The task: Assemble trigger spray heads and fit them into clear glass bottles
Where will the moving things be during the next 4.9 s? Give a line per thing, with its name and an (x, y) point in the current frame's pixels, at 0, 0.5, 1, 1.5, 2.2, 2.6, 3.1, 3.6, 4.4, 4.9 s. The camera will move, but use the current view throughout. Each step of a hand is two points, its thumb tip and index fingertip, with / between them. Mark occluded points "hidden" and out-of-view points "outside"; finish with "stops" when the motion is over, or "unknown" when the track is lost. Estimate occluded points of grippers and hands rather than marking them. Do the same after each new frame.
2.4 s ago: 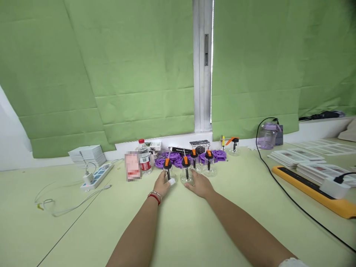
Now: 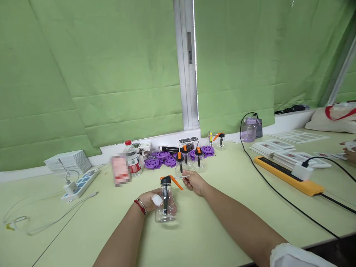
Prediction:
clear glass bottle: (166, 209) (163, 206) (164, 207) (162, 208) (161, 208) (158, 207) (155, 196) (151, 198) (184, 190) (180, 191)
black spray head with metal nozzle: (166, 182) (163, 183) (163, 186) (162, 187) (161, 187) (159, 186) (150, 180) (144, 180) (168, 183) (163, 190)
orange trigger lever: (176, 182) (173, 183) (172, 184) (172, 185) (171, 185) (169, 184) (158, 175) (151, 173) (171, 168) (165, 172)
black plastic pump tube: (166, 205) (161, 201) (163, 201) (162, 203) (160, 202) (158, 202) (154, 192) (150, 193) (185, 188) (181, 190)
left hand: (163, 200)/(171, 193) (164, 180)/(168, 180) (167, 180)/(166, 182) (168, 180)/(167, 183) (166, 180)/(165, 183) (164, 180)/(164, 183) (150, 174)/(154, 179) (143, 174)/(147, 175) (168, 172)/(168, 181) (161, 176)/(164, 188)
right hand: (183, 170)/(185, 178) (182, 172)/(186, 179) (182, 174)/(184, 179) (181, 176)/(184, 180) (180, 179)/(182, 178) (179, 176)/(181, 178) (176, 186)/(177, 186) (169, 181)/(171, 182) (189, 181)/(188, 189) (193, 190)/(185, 182)

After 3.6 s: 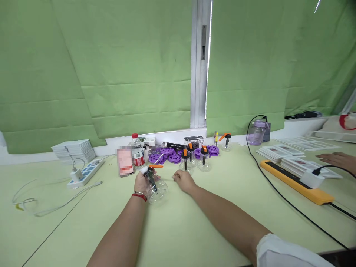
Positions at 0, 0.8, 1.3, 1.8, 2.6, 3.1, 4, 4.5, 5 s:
clear glass bottle: (156, 191) (191, 186) (187, 187) (187, 192) (210, 179) (216, 176) (229, 169) stops
black spray head with metal nozzle: (149, 174) (174, 179) (169, 184) (169, 187) (155, 182) (158, 184) (163, 188) (168, 177) (169, 187)
orange trigger lever: (156, 167) (178, 164) (172, 168) (173, 172) (155, 170) (160, 170) (168, 175) (174, 194) (174, 200)
black plastic pump tube: (154, 186) (191, 185) (188, 186) (187, 192) (170, 179) (174, 181) (181, 189) (183, 177) (181, 186)
left hand: (149, 167)/(152, 169) (175, 168)/(174, 176) (168, 171)/(170, 183) (166, 173)/(169, 184) (154, 172)/(155, 179) (158, 175)/(159, 179) (165, 175)/(166, 183) (174, 182)/(170, 174) (175, 189)/(169, 195)
right hand: (173, 177)/(174, 178) (196, 178)/(194, 186) (200, 187)/(191, 179) (197, 185)/(188, 182) (212, 188)/(214, 174) (215, 185)/(219, 172) (204, 191)/(201, 175) (186, 176)/(186, 184) (181, 186)/(179, 185)

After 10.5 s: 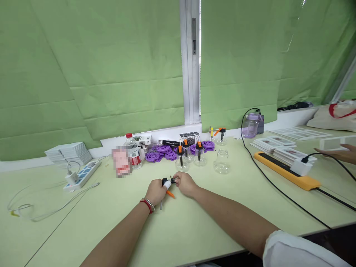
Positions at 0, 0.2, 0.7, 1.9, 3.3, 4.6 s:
black spray head with metal nozzle: (165, 182) (164, 182) (150, 179) (154, 180) (154, 181) (168, 207)
orange trigger lever: (171, 194) (170, 194) (157, 189) (153, 187) (157, 189) (155, 207)
black plastic pump tube: (174, 180) (174, 180) (184, 176) (197, 170) (192, 177) hidden
left hand: (168, 183)/(164, 189) (167, 183)/(164, 189) (155, 177)/(150, 185) (180, 178)/(182, 180) (157, 174)/(151, 172) (163, 214)/(174, 207)
right hand: (176, 181)/(173, 180) (176, 181)/(173, 179) (184, 175)/(183, 176) (191, 171)/(193, 173) (189, 173)/(193, 173) (174, 179)/(175, 182)

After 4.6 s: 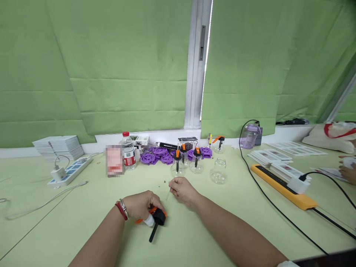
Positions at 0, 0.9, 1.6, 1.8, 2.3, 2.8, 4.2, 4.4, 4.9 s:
black spray head with metal nozzle: (159, 217) (154, 187) (167, 172) (159, 177) (129, 182) stops
orange trigger lever: (146, 216) (147, 198) (145, 195) stops
clear glass bottle: (177, 168) (177, 168) (177, 168) (177, 168) (175, 168) (165, 183) (144, 215) (144, 216) (138, 216)
black spray head with orange trigger: (177, 156) (177, 156) (177, 156) (177, 156) (176, 156) (159, 168) (146, 185) (146, 186) (142, 184)
small metal spring: (168, 194) hidden (155, 190) stops
left hand: (154, 224)/(166, 216) (155, 192)/(154, 190) (145, 182)/(144, 185) (153, 178)/(153, 169) (133, 186)/(129, 182) (154, 178)/(148, 160) (153, 182)/(157, 180) (153, 182)/(156, 180) (148, 178)/(154, 179)
right hand: (168, 186)/(169, 189) (158, 189)/(159, 193) (174, 174)/(172, 178) (166, 178)/(164, 182) (172, 167)/(179, 161) (160, 184)/(168, 176) (170, 173)/(172, 178) (170, 174)/(171, 179) (169, 177)/(169, 176)

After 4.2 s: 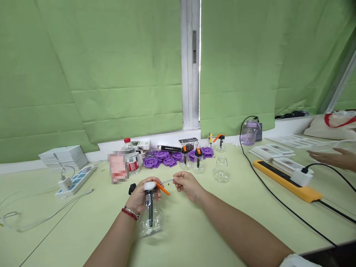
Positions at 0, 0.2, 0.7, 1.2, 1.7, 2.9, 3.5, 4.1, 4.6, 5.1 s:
clear glass bottle: (150, 217) (150, 218) (145, 218) (142, 202) (150, 192) (171, 194) (234, 180) (232, 178) stops
black spray head with orange trigger: (150, 188) (150, 189) (147, 188) (139, 183) (138, 181) (158, 187) (148, 182) (159, 192) (162, 197) (168, 188)
left hand: (157, 184)/(161, 183) (157, 184)/(160, 183) (152, 181)/(158, 182) (139, 175)/(146, 173) (138, 172)/(140, 173) (158, 175)/(156, 184) (150, 173)/(147, 180) (164, 182)/(162, 191) (167, 182)/(168, 189) (163, 183)/(172, 178)
right hand: (173, 175)/(175, 180) (173, 175)/(175, 181) (172, 178)/(173, 177) (171, 186)/(170, 187) (167, 175)/(168, 186) (178, 185)/(173, 179) (230, 190)/(239, 180) (210, 189)/(212, 170) (176, 189)/(174, 190) (184, 184)/(178, 186)

